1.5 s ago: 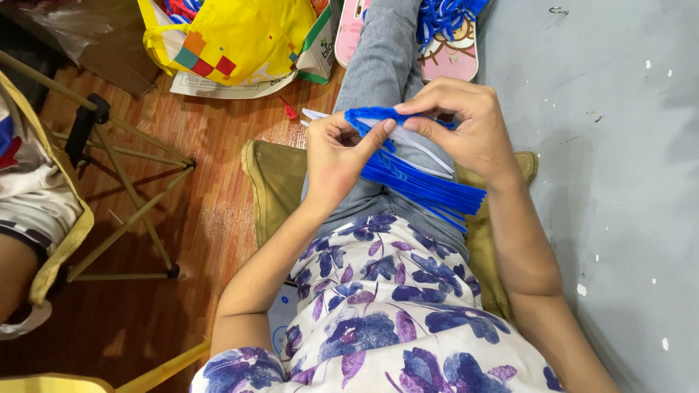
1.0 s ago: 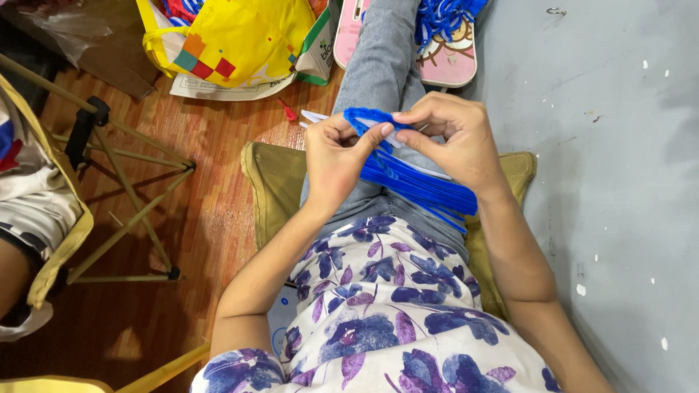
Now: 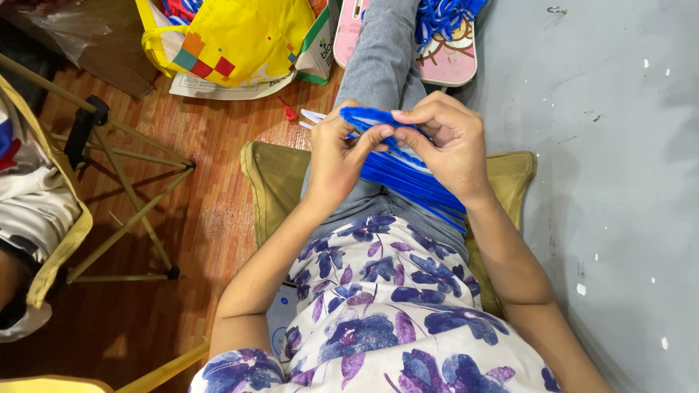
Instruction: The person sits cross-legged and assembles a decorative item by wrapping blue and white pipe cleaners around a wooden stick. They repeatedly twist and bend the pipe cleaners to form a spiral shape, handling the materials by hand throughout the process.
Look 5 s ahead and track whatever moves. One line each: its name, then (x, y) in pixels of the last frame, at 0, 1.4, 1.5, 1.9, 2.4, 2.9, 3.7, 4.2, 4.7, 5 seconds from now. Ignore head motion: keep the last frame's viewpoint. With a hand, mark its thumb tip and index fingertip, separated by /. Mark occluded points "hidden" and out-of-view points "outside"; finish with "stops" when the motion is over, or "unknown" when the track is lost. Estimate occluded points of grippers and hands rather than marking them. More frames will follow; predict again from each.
blue and white pipe cleaner loop: (374, 119) (383, 129) (377, 124) (372, 122) (380, 122) (382, 130) (380, 125) (374, 131) (370, 115) (354, 110)
left hand: (386, 124)/(384, 123) (401, 134)/(395, 129) (394, 129)/(392, 129) (390, 123)/(385, 128) (396, 140)/(389, 134) (403, 138)/(403, 121) (400, 140)/(391, 124) (400, 131)/(398, 119) (384, 112)/(383, 104) (375, 105)/(371, 99)
right hand: (396, 126)/(396, 110) (396, 133)/(398, 122) (394, 133)/(393, 117) (405, 120)/(403, 113) (406, 128)/(411, 119) (404, 135)/(409, 125) (397, 136)/(408, 127) (403, 134)/(403, 131) (408, 119)/(432, 89) (400, 135)/(425, 134)

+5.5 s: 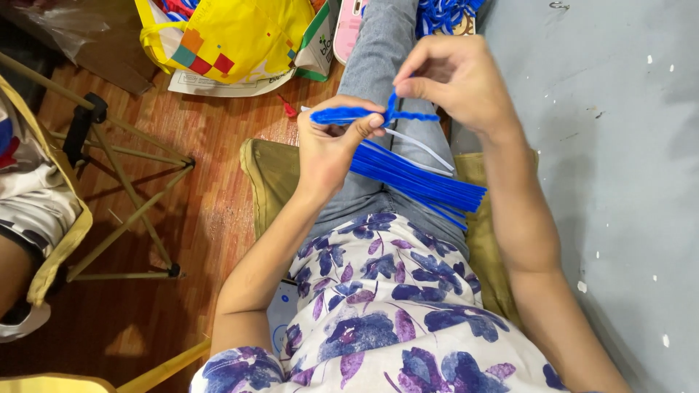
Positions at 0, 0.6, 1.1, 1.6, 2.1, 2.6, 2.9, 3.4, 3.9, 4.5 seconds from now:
blue and white pipe cleaner loop: (360, 115) (339, 112) (360, 123) (342, 114) (344, 109) (345, 114) (354, 124) (357, 94) (393, 115) (394, 114)
left hand: (383, 118)/(381, 110) (365, 104)/(359, 98) (395, 126)/(387, 122) (372, 102)/(369, 103) (366, 98)/(361, 105) (375, 109)/(372, 110) (386, 120)/(381, 119) (374, 106)/(391, 95) (381, 114)/(392, 126) (384, 118)/(384, 133)
right hand: (390, 89)/(400, 82) (357, 137)/(363, 135) (388, 113)/(396, 109) (367, 118)/(366, 126) (366, 117)/(369, 116) (375, 118)/(384, 110) (385, 117)/(394, 114) (394, 113)/(396, 99) (387, 112)/(385, 97) (388, 99)/(375, 92)

